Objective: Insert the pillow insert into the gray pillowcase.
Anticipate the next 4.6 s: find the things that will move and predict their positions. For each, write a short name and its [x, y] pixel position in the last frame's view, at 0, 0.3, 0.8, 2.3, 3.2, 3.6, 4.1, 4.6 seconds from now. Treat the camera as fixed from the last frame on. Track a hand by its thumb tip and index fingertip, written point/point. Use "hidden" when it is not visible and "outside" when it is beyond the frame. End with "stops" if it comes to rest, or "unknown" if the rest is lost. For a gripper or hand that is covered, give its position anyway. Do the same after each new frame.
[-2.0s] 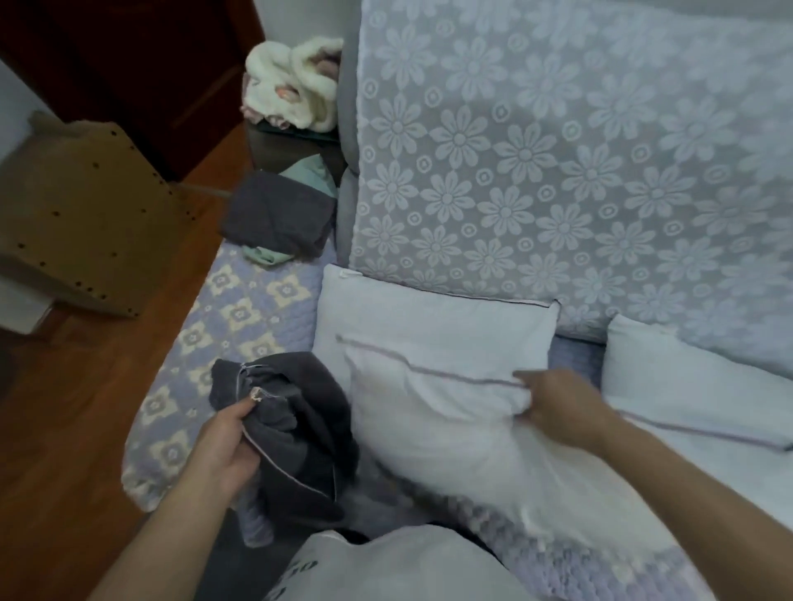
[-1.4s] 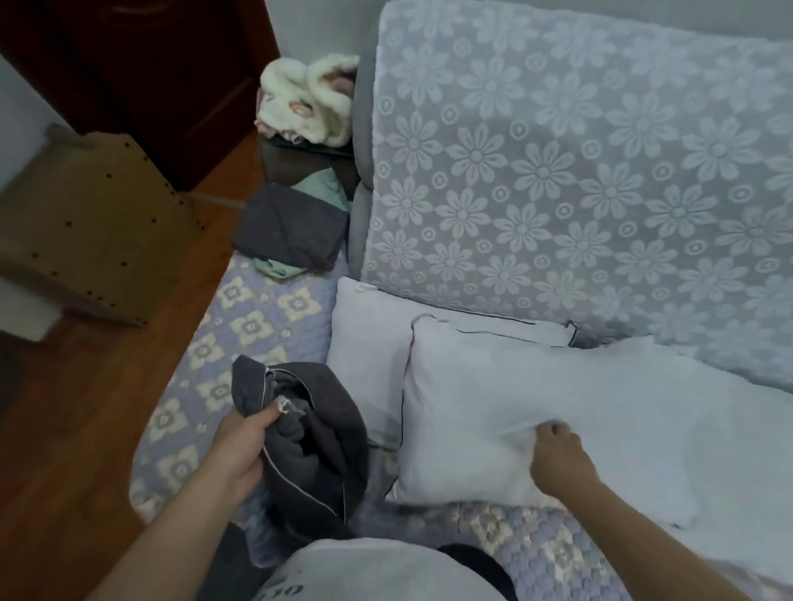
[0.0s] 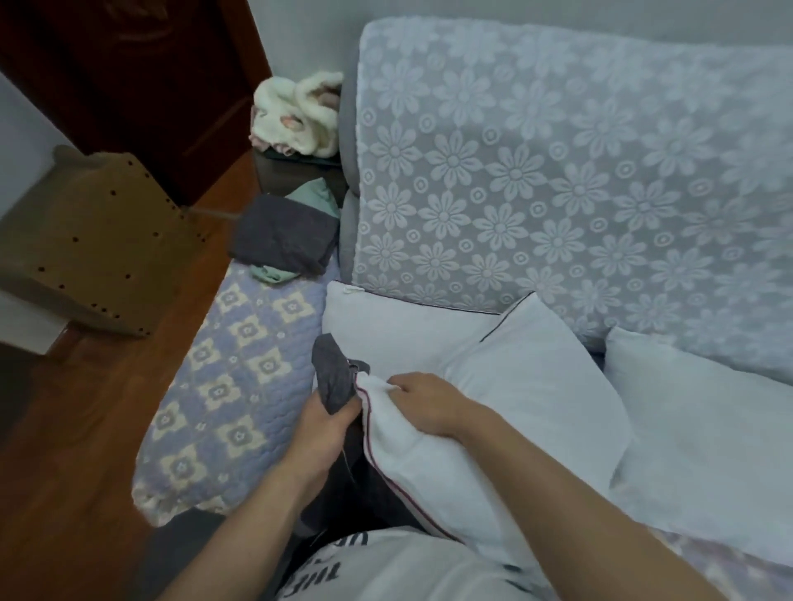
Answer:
gray pillowcase: [337, 403] [348, 383] [349, 416] [349, 263] [376, 377] [400, 378] [431, 338] [476, 242]
white pillow insert with red piping: [508, 421] [513, 418] [551, 454] [563, 302] [494, 402] [529, 392] [621, 382] [705, 337]
left hand: [365, 394]/[363, 374] [379, 386]/[381, 374] [350, 390]/[359, 359] [459, 92]/outside [346, 302]/[379, 269] [374, 269]/[399, 241] [403, 167]/[422, 131] outside/[352, 1]
right hand: [394, 390]/[389, 404] [367, 448]/[392, 383] [496, 354]/[434, 358] [502, 116]/[437, 98] [367, 209]/[367, 269] [486, 231]/[500, 272] [511, 162]/[477, 181] outside

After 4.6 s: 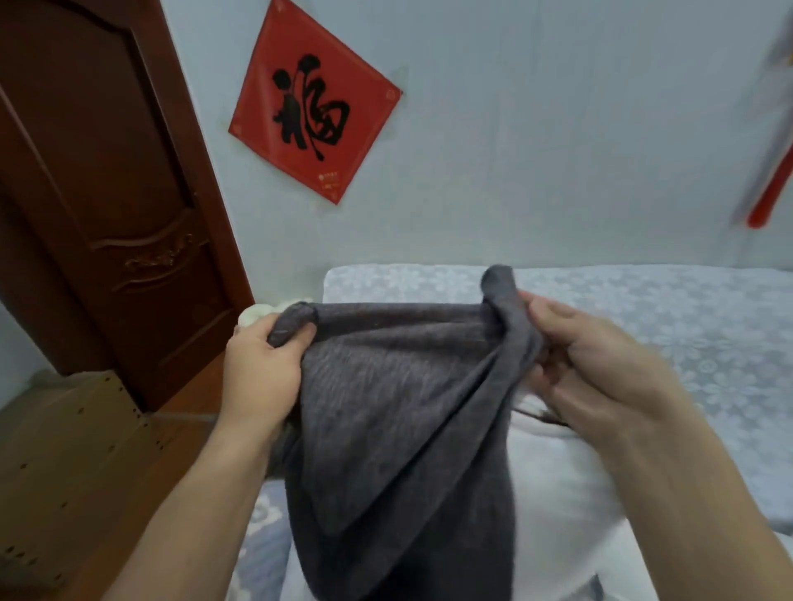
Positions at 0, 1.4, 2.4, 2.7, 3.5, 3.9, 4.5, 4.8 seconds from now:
gray pillowcase: [403, 440] [409, 481] [402, 473] [388, 472] [387, 512] [444, 498] [430, 502] [430, 503]
white pillow insert with red piping: [551, 489] outside [436, 591] outside outside outside stops
left hand: [317, 314]/[319, 313] [308, 341]/[317, 348] [313, 386]/[317, 377] [271, 398]/[280, 382] [219, 447]/[248, 442] [337, 461]/[338, 433] [295, 425]/[306, 429] [356, 483]/[356, 418]
right hand: [527, 302]/[497, 291] [507, 499]/[459, 492] [530, 400]/[518, 392] [508, 402]/[491, 397] [478, 457]/[469, 444] [584, 480]/[562, 453] [574, 468]/[565, 444] [563, 449]/[545, 426]

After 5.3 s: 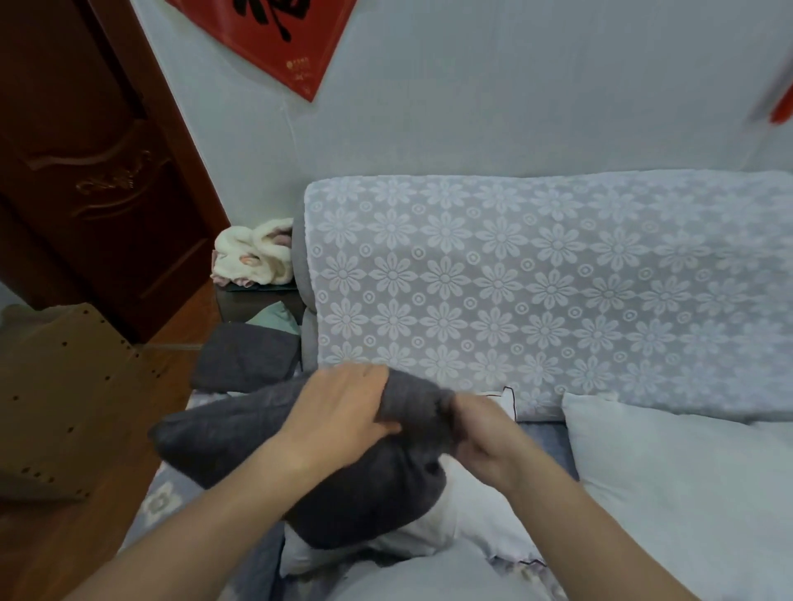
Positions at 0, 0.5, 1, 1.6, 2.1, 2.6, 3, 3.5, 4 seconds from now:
gray pillowcase: [347, 477] [358, 382] [386, 345] [340, 453] [332, 455] [369, 458] [371, 444] [382, 478] [383, 464]
white pillow insert with red piping: [428, 520] [411, 485] [569, 364] [438, 443] [427, 424] [462, 423] [468, 460] [513, 459] [507, 457]
left hand: [406, 424]/[392, 381] [449, 300]/[428, 290] [382, 341]/[397, 340] [289, 598]/[312, 576] [293, 458]/[286, 466] [332, 464]/[329, 456] [299, 447]/[296, 444] [295, 444]/[304, 467] [323, 482]/[315, 495]
right hand: [436, 408]/[414, 408] [434, 383]/[438, 337] [515, 410]/[513, 390] [421, 459]/[420, 450] [373, 433]/[361, 425] [395, 475]/[380, 467] [524, 378]/[515, 376] [471, 513]/[466, 510] [467, 476]/[455, 474]

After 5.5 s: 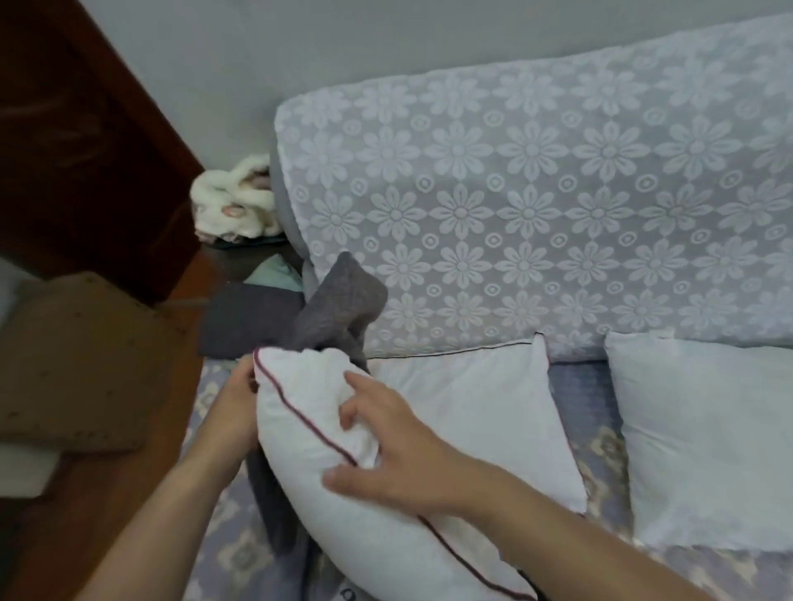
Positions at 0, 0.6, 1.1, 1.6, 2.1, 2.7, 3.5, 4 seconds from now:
gray pillowcase: [325, 332] [134, 476] [102, 530] [99, 554] [151, 551] [116, 520] [144, 453] [212, 473]
white pillow insert with red piping: [372, 489] outside outside outside outside outside outside outside
left hand: [281, 379]/[290, 362] [35, 596]/[66, 566] outside/[74, 580] outside/[43, 549] [89, 590]/outside [184, 552]/[188, 542] [143, 549]/[141, 495] [239, 532]/[214, 477]
right hand: [327, 478]/[339, 427] [230, 484]/[219, 485] [175, 508]/[175, 485] [224, 517]/[202, 541] [245, 567]/[232, 563] [213, 508]/[197, 466] [202, 513]/[168, 505] [277, 496]/[250, 515]

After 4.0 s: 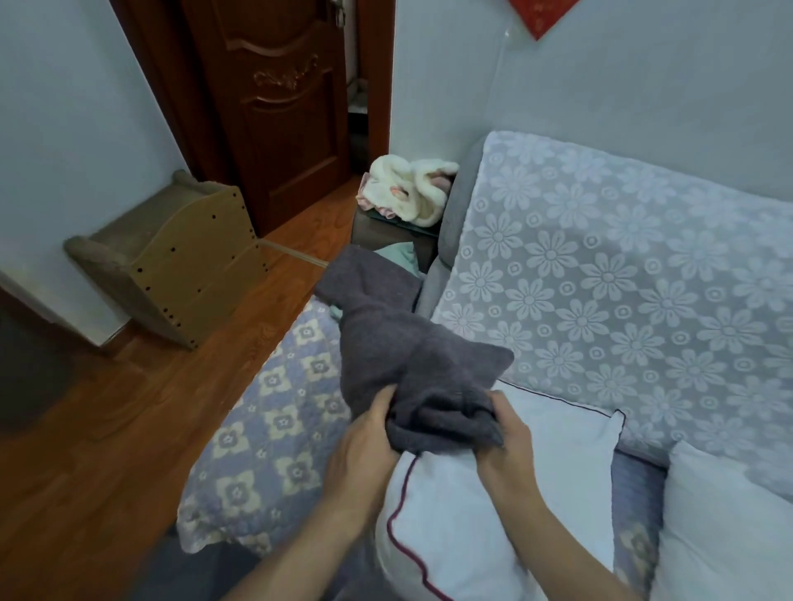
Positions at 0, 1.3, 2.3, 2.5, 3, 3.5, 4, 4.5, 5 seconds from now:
gray pillowcase: [419, 374] [421, 396] [401, 374] [403, 402] [391, 399] [385, 391] [370, 408] [363, 426] [458, 492]
white pillow insert with red piping: [444, 520] [476, 532] [473, 523] [487, 537] [479, 559] [458, 558] [461, 554] [477, 529] [579, 512]
left hand: [424, 426]/[398, 381] [421, 453]/[411, 457] [396, 401]/[397, 385] [439, 477]/[430, 476] [434, 464]/[436, 453] [384, 408]/[395, 380] [434, 494]/[443, 470] [440, 498]/[454, 457] [505, 463]/[523, 448]
right hand: [467, 413]/[461, 413] [479, 434]/[488, 429] [446, 427]/[457, 415] [471, 425]/[484, 409] [470, 433]/[483, 435] [413, 458]/[433, 416] [431, 453]/[423, 407] [504, 539]/[488, 484] [625, 439]/[623, 452]

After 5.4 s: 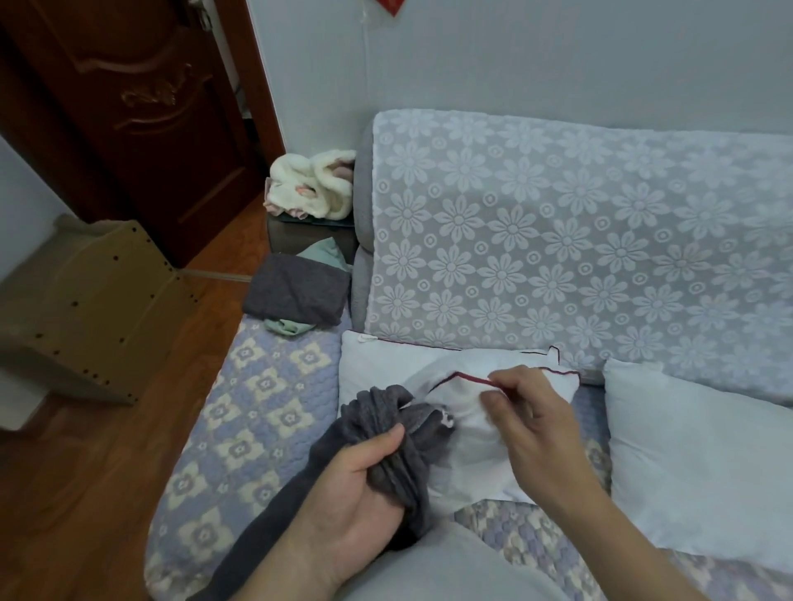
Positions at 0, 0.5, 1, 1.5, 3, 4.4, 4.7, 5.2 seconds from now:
gray pillowcase: [372, 446] [369, 465] [335, 444] [329, 487] [366, 449] [389, 376] [410, 354] [383, 238]
white pillow insert with red piping: [477, 434] [471, 444] [451, 434] hidden [524, 516] [482, 437] [525, 383] [454, 293]
left hand: [424, 434]/[431, 403] [417, 498]/[440, 445] [402, 461]/[390, 448] [457, 508]/[452, 446] [416, 451]/[427, 453] [299, 285]/[309, 282] [324, 245]/[331, 241] [292, 125]/[294, 115]
right hand: [483, 392]/[482, 390] [453, 427]/[434, 421] [422, 439]/[407, 438] [449, 447]/[420, 456] [521, 410]/[506, 418] [538, 359]/[539, 357] [560, 268]/[568, 265] [508, 179]/[504, 175]

